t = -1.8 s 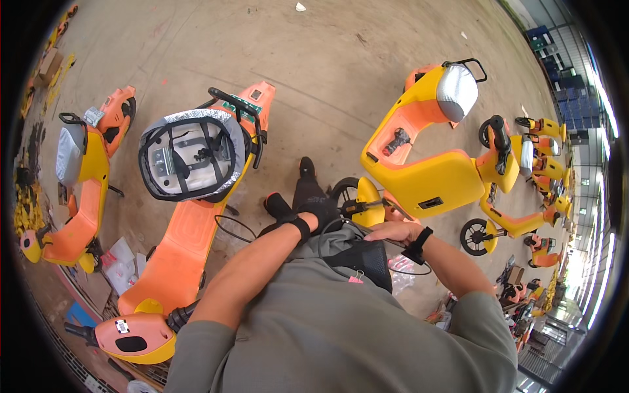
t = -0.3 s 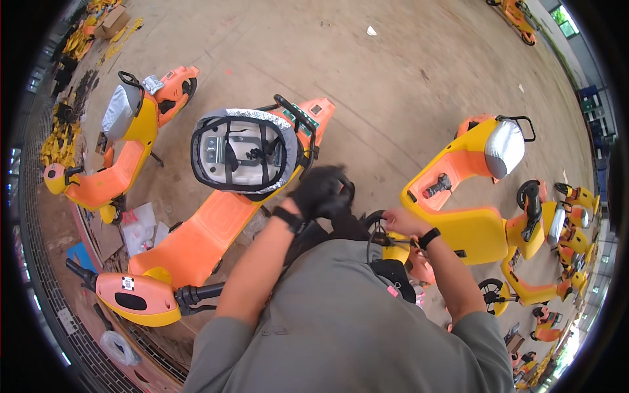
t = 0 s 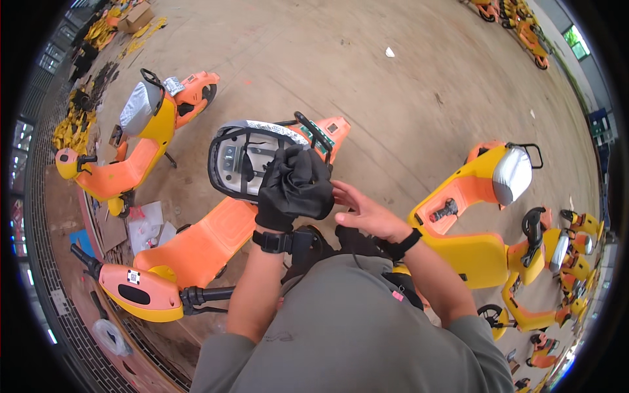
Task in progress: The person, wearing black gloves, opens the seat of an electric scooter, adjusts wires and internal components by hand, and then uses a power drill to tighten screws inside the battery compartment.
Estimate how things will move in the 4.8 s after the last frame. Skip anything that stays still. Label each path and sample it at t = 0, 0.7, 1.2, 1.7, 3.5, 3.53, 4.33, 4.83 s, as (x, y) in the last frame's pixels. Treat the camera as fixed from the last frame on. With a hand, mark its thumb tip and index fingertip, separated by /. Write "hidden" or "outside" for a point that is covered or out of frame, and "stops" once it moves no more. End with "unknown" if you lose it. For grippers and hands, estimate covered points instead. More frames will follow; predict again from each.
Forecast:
left hand: (283, 154)/(299, 151) (349, 190)/(343, 174) (326, 173)/(323, 172) (348, 170)/(344, 161) (334, 139)/(318, 127) (333, 139)/(319, 127) (334, 146)/(333, 139) (356, 179)/(360, 176)
right hand: (340, 213)/(333, 185) (350, 180)/(346, 174) (348, 186)/(345, 180) (360, 128)/(367, 138) (284, 145)/(284, 113) (282, 147)/(282, 115) (292, 152)/(288, 127) (296, 149)/(292, 124)

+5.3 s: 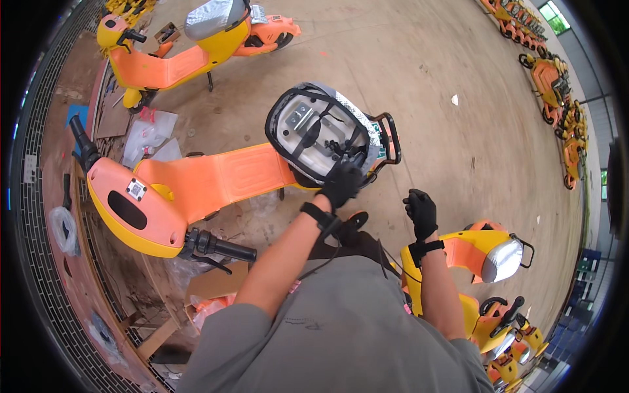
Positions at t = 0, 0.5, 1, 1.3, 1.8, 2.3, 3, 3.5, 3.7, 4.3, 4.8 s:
handful of small dark screws: hidden hidden hidden hidden (322, 165) (314, 168) (321, 162) (339, 177) (346, 183) (366, 200) (348, 181)
left hand: (360, 178)/(358, 179) (316, 186)/(322, 189) (322, 186)/(326, 182) (320, 172)/(326, 174) (313, 154)/(329, 151) (301, 154)/(323, 147) (310, 147)/(335, 142) (326, 170)/(338, 175) (339, 181)/(349, 195) (369, 185)/(378, 181) (346, 162)/(366, 165)
right hand: (409, 190)/(407, 189) (346, 152)/(344, 145) (328, 148)/(320, 142) (332, 149)/(324, 145) (332, 168)/(323, 149) (350, 163)/(348, 149) (370, 176)/(372, 171) (400, 250)/(404, 245) (416, 257)/(417, 251) (396, 197)/(396, 186) (360, 186)/(360, 172)

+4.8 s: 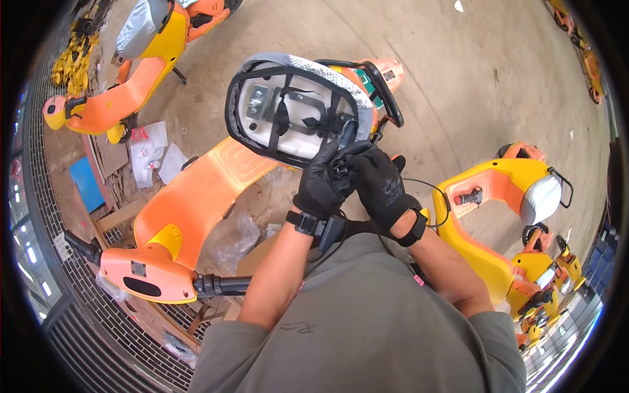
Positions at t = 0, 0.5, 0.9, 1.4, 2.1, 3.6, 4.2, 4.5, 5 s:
grey scooter seat with black straps: (297, 111) (297, 111) (297, 111) (301, 112) (237, 158) (218, 176) (227, 188) (234, 188) (229, 191)
left hand: (332, 145)/(360, 141) (284, 134)/(292, 120) (233, 104)/(221, 118) (254, 108)/(251, 105) (196, 183)/(191, 202) (192, 197)/(182, 220) (208, 210)/(198, 233) (216, 208)/(210, 231) (209, 213)/(203, 235)
right hand: (356, 176)/(351, 160) (381, 157)/(380, 147) (395, 176)/(394, 171) (382, 172)/(380, 174) (325, 138)/(333, 135) (277, 157)/(285, 154) (277, 158)/(282, 157) (279, 155)/(283, 156) (269, 163)/(271, 161)

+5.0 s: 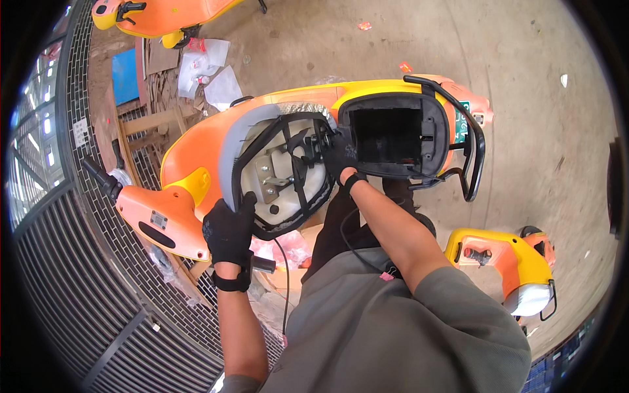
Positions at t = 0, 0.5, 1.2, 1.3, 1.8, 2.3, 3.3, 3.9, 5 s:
grey scooter seat with black straps: (279, 172) (263, 174) (258, 173) (258, 172) (257, 173) (255, 163) (272, 160) (271, 162) (267, 166)
left hand: (253, 195)/(237, 210) (228, 197)/(217, 206) (215, 210)/(207, 201) (216, 208)/(209, 199) (209, 194)/(206, 194) (205, 187)/(201, 190) (242, 188)/(225, 200) (244, 189)/(227, 201) (238, 195)/(222, 202)
right hand: (326, 146)/(329, 144) (321, 151)/(326, 153) (337, 136)/(337, 136) (336, 136)/(336, 136) (323, 161)/(332, 160) (322, 158)/(327, 153) (333, 150)/(349, 149) (334, 154)/(336, 152) (322, 158)/(328, 156)

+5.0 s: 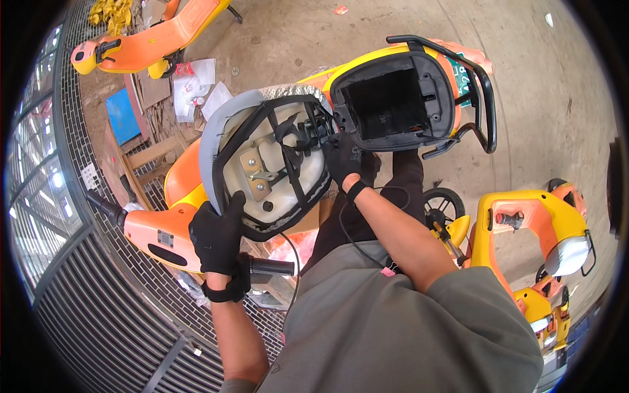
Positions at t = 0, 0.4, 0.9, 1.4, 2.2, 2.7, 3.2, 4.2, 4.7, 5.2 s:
grey scooter seat with black straps: (267, 163) (268, 165) (271, 161) (276, 171) (273, 176) (273, 178) (274, 176) (274, 174) (275, 169) (277, 168)
left hand: (239, 197)/(226, 208) (239, 198)/(227, 213) (242, 203)/(230, 212) (251, 221)/(239, 221) (230, 256)/(224, 245) (229, 253)/(226, 248) (228, 251)/(232, 242) (229, 244)/(231, 239) (231, 229)/(231, 227) (232, 232)/(231, 229)
right hand: (327, 144)/(332, 142) (336, 142)/(345, 139) (337, 133)/(343, 129) (337, 145)/(343, 142) (330, 148)/(336, 148) (324, 152)/(334, 150) (325, 147)/(331, 146) (327, 146)/(333, 144) (327, 144)/(341, 148) (328, 141)/(346, 145)

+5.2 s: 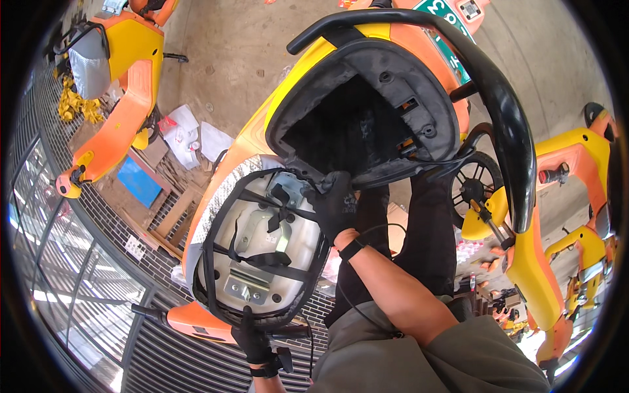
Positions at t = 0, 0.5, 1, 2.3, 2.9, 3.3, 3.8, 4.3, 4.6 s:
grey scooter seat with black straps: (261, 244) (263, 244) (262, 246) (266, 241) (267, 235) (272, 228) (272, 230) stops
left hand: (246, 312)/(247, 303) (253, 315)/(250, 306) (255, 317)/(254, 309) (266, 301)/(258, 293) (264, 295)/(259, 288) stops
right hand: (304, 190)/(329, 181) (305, 190)/(329, 176) (304, 191)/(326, 177) (317, 187)/(313, 181) (311, 174)/(315, 171) (297, 162)/(292, 155) (319, 159)/(318, 151) (317, 157)/(319, 152) (308, 161)/(311, 156)

